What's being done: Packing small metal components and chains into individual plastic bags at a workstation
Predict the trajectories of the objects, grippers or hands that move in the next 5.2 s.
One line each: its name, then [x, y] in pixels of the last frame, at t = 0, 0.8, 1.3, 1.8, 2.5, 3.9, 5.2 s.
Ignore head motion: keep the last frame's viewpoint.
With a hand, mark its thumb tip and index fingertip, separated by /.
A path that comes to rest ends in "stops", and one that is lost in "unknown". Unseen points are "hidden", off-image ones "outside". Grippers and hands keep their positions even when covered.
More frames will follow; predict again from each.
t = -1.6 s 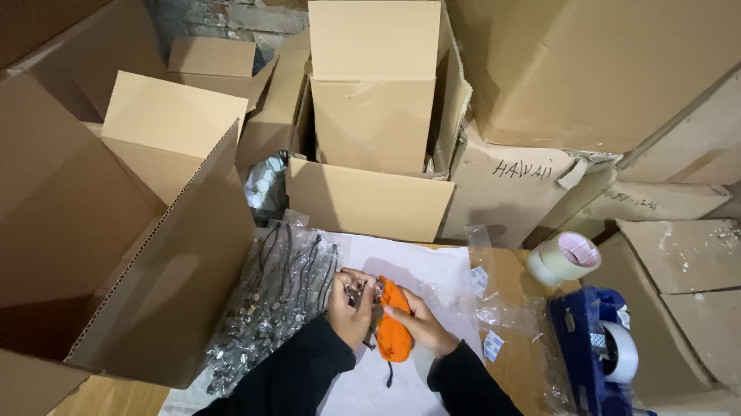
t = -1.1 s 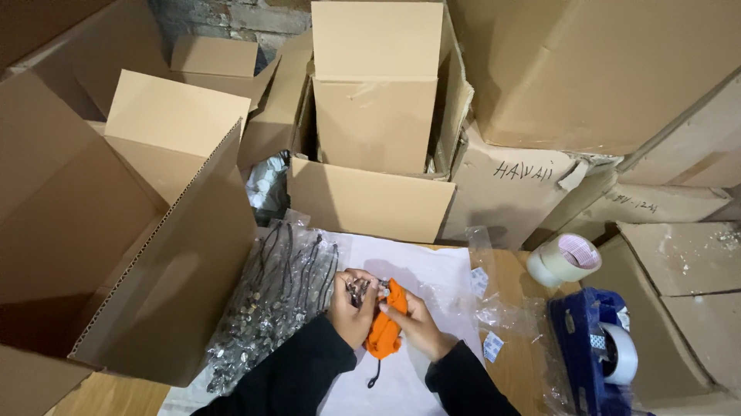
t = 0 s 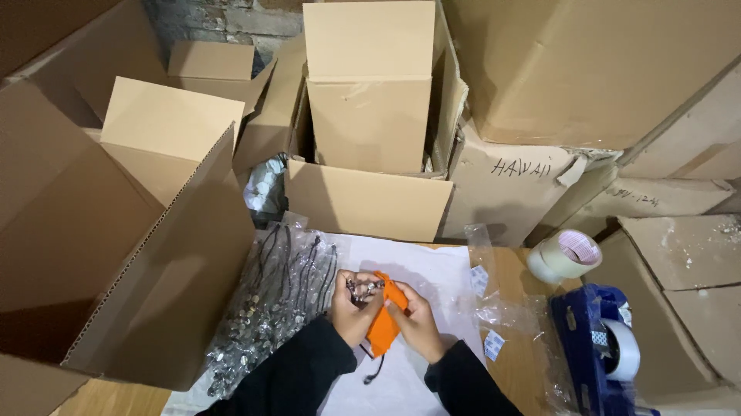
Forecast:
orange cloth: [386, 317] [388, 317] [391, 317] [403, 313] [426, 298] [379, 319] [390, 319]
black cord necklace with metal beads: [364, 289] [356, 285] [348, 284] [367, 292] [328, 273] [342, 281] [357, 296]
left hand: [381, 292]/[363, 285] [373, 284]/[358, 277] [362, 279]/[347, 276] [388, 295]/[370, 284] [343, 263]/[321, 270] [357, 274]/[344, 272] [375, 288]/[360, 292]
right hand: [387, 301]/[385, 281] [391, 295]/[387, 286] [389, 298]/[385, 282] [402, 289]/[399, 282] [427, 279]/[436, 270] [383, 323]/[376, 308] [391, 300]/[381, 290]

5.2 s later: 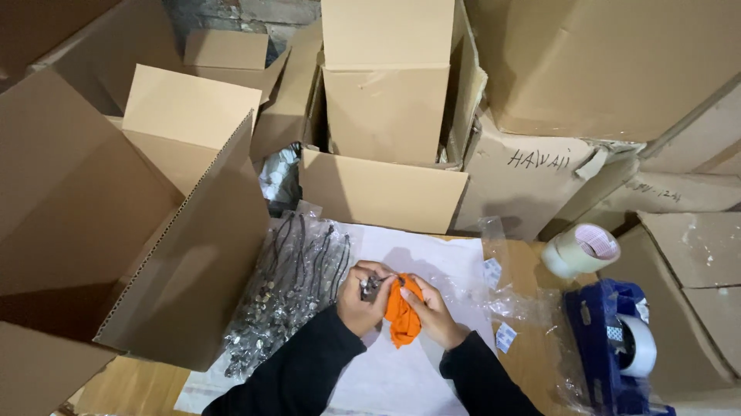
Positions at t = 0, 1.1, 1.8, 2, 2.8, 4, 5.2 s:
orange cloth: [403, 310] [440, 286] [398, 285] [403, 298] [491, 267] [418, 302] [414, 307]
black cord necklace with metal beads: [370, 285] [339, 267] [367, 282] [369, 280] [360, 271] [393, 286] [390, 287]
left hand: [389, 278]/[374, 281] [356, 255]/[329, 265] [391, 278]/[370, 275] [394, 279]/[372, 275] [377, 267]/[358, 266] [400, 290]/[407, 280] [386, 276]/[383, 285]
right hand: [404, 290]/[394, 281] [456, 263]/[450, 275] [405, 292]/[409, 267] [405, 293]/[404, 286] [498, 275]/[509, 267] [412, 285]/[408, 272] [408, 294]/[400, 280]

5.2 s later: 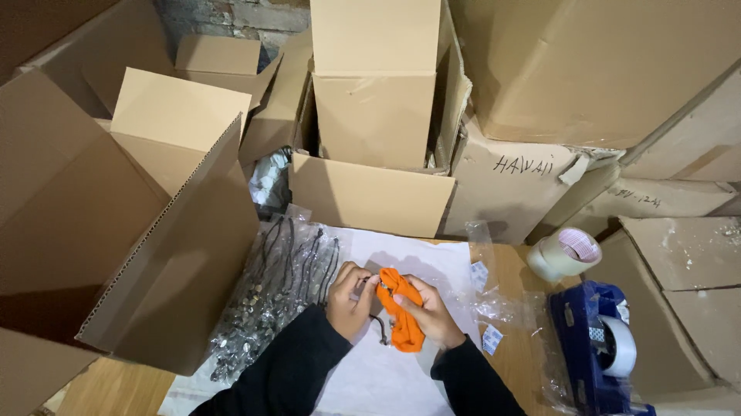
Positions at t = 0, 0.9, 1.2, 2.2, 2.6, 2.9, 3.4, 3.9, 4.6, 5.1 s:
orange cloth: [402, 309] [402, 299] [400, 299] [400, 326] [402, 322] [399, 330] [400, 330] [416, 347] [426, 374] [474, 397]
black cord necklace with metal beads: [377, 289] [373, 278] [371, 279] [361, 279] [358, 278] [355, 282] [349, 281] [350, 282] [344, 289] [352, 290]
left hand: [373, 277]/[370, 286] [356, 267]/[359, 272] [351, 264]/[353, 270] [335, 264]/[339, 270] [329, 260]/[333, 266] [329, 259]/[333, 263] [314, 254]/[318, 259] [312, 252]/[317, 259] [284, 240]/[286, 242] [280, 238]/[283, 240]
right hand: [396, 295]/[388, 282] [400, 289]/[397, 280] [399, 288]/[395, 272] [395, 303]/[381, 301] [393, 300]/[384, 299] [389, 319]/[390, 322] [393, 317]/[389, 317] [407, 334]/[401, 331] [421, 354]/[412, 351] [467, 387]/[459, 382]

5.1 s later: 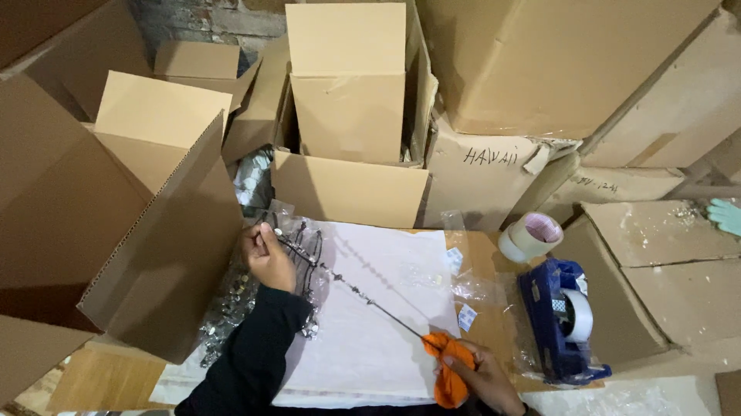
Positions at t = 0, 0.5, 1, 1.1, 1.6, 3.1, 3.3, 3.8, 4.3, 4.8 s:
orange cloth: [449, 366] [447, 375] [464, 339] [454, 335] [441, 329] stops
black cord necklace with metal beads: [333, 275] [335, 280] [326, 288] [340, 296] [403, 358] [399, 347] [380, 342] stops
left hand: [264, 229]/[267, 232] [268, 229]/[274, 234] [322, 242]/[324, 245] [342, 257]/[343, 259] [398, 315]/[399, 322] [372, 347]/[377, 306] [381, 353]/[386, 329] [371, 357]/[367, 367] [376, 359]/[371, 357] [380, 364]/[376, 354]
right hand: [443, 358]/[436, 355] [437, 354]/[427, 344] [470, 328]/[472, 319] [460, 325]/[460, 313] [410, 358]/[415, 326] [422, 344]/[407, 344] [419, 352]/[404, 350] [396, 363]/[382, 364] [393, 356]/[398, 374] [397, 349]/[396, 368]

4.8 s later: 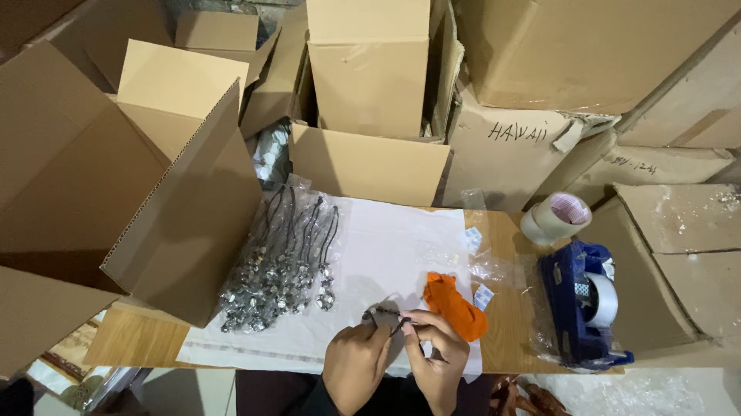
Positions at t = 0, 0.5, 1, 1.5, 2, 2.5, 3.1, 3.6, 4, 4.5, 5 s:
black cord necklace with metal beads: [387, 315] [388, 315] [394, 319] [394, 320] [395, 325] [398, 327] [403, 329] [401, 330] [400, 337] [414, 340] [417, 340]
left hand: [391, 337]/[388, 327] [400, 344]/[387, 338] [389, 336]/[402, 326] [391, 339]/[402, 336] [390, 344]/[395, 338] [392, 341]/[389, 342] [403, 347]/[402, 352] [394, 343]/[390, 335] [393, 343]/[393, 331] [416, 346]/[407, 354] [408, 347]/[394, 351]
right hand: [409, 323]/[407, 342] [404, 327]/[418, 332] [396, 339]/[418, 363] [394, 350]/[406, 372] [397, 344]/[414, 362] [400, 345]/[419, 353] [410, 349]/[429, 355] [411, 344]/[432, 352] [398, 344]/[394, 333] [478, 334]/[480, 325] [502, 327]/[509, 313]

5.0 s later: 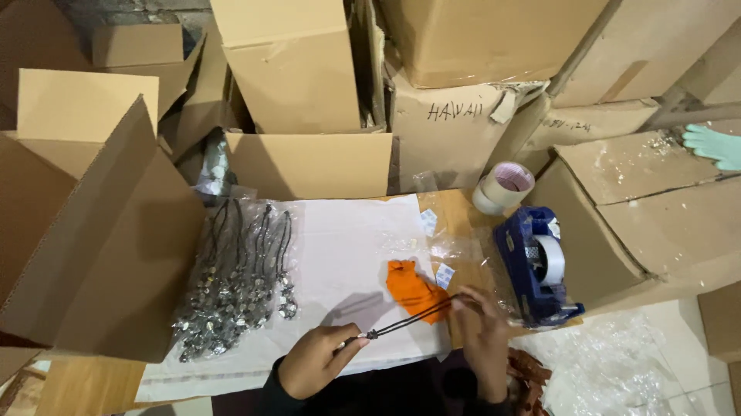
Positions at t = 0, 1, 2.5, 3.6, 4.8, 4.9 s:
black cord necklace with metal beads: [376, 333] [386, 363] [432, 348] [416, 341] [395, 336] [394, 335]
small clear plastic bag: [428, 246] [428, 246] [486, 236] [407, 182] [352, 297] [350, 295]
left hand: [367, 342]/[354, 348] [389, 379]/[393, 357] [494, 244]/[490, 238] [392, 199]/[378, 182] [353, 338]/[361, 337] [355, 340]/[361, 337]
right hand: [457, 304]/[462, 289] [390, 367]/[391, 375] [443, 355]/[427, 362] [426, 346]/[417, 360] [407, 341]/[396, 348] [407, 341]/[395, 347]

